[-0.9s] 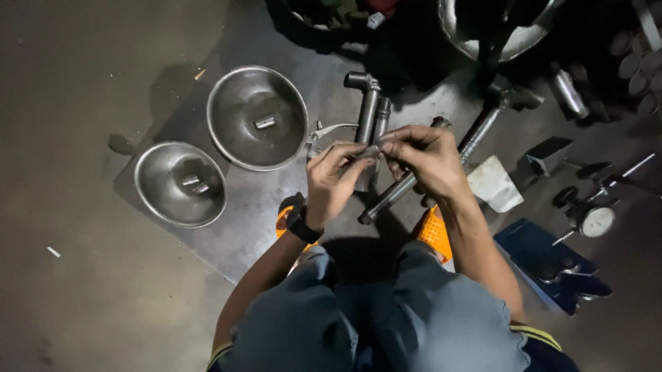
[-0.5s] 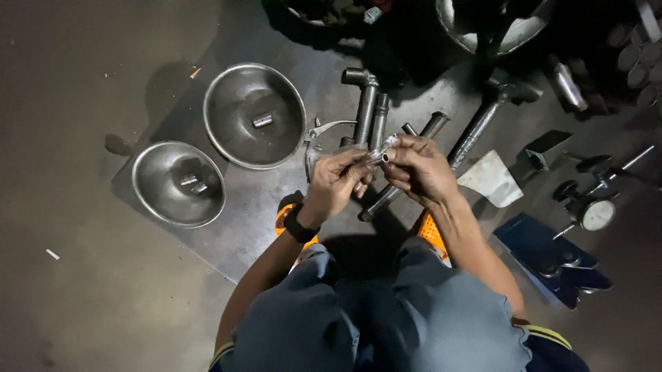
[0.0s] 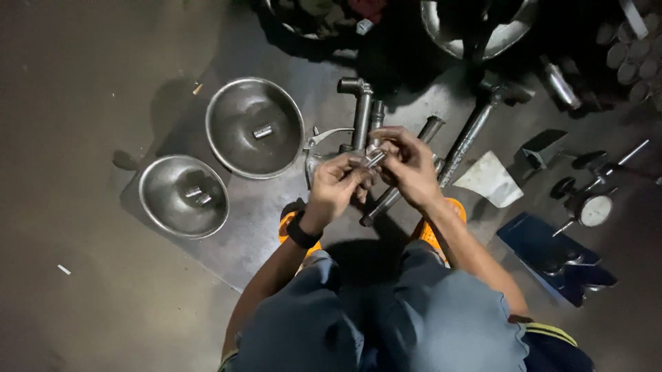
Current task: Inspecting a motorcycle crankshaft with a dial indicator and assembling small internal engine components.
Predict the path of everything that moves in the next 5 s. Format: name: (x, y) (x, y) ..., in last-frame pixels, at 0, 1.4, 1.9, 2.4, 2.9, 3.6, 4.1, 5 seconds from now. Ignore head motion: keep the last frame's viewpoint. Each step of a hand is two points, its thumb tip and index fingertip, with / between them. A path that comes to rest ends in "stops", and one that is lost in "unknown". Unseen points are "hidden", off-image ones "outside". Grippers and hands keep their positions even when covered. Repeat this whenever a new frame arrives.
small shiny steel piston pin: (375, 158) hidden outside outside outside outside outside outside
small clear plastic bag: (362, 165) (338, 175) stops
crankshaft connecting rod: hidden (502, 0) (502, 0) outside outside outside outside outside
left hand: (370, 168)/(370, 174) outside (492, 100)/(498, 64) outside outside outside outside outside

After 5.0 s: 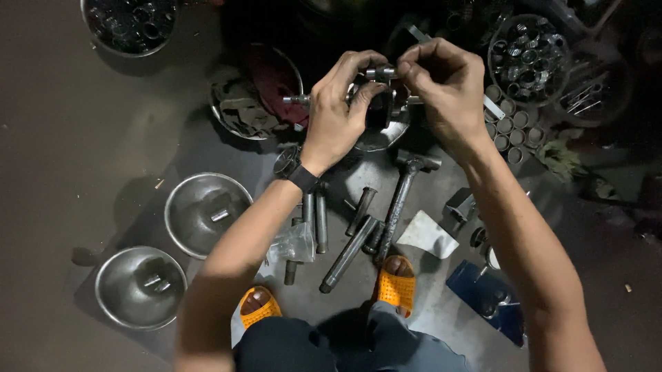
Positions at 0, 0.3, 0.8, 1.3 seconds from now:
small shiny steel piston pin: (382, 73) (384, 102) hidden hidden
crankshaft connecting rod: (381, 84) (380, 106) (375, 111) (370, 115)
left hand: (383, 77)/(383, 63) (370, 114)/(371, 94) (301, 271)/(292, 224) (301, 287)/(287, 240)
right hand: (402, 64)/(403, 65) (399, 97)/(405, 94) (379, 201)/(378, 191) (395, 212)/(387, 195)

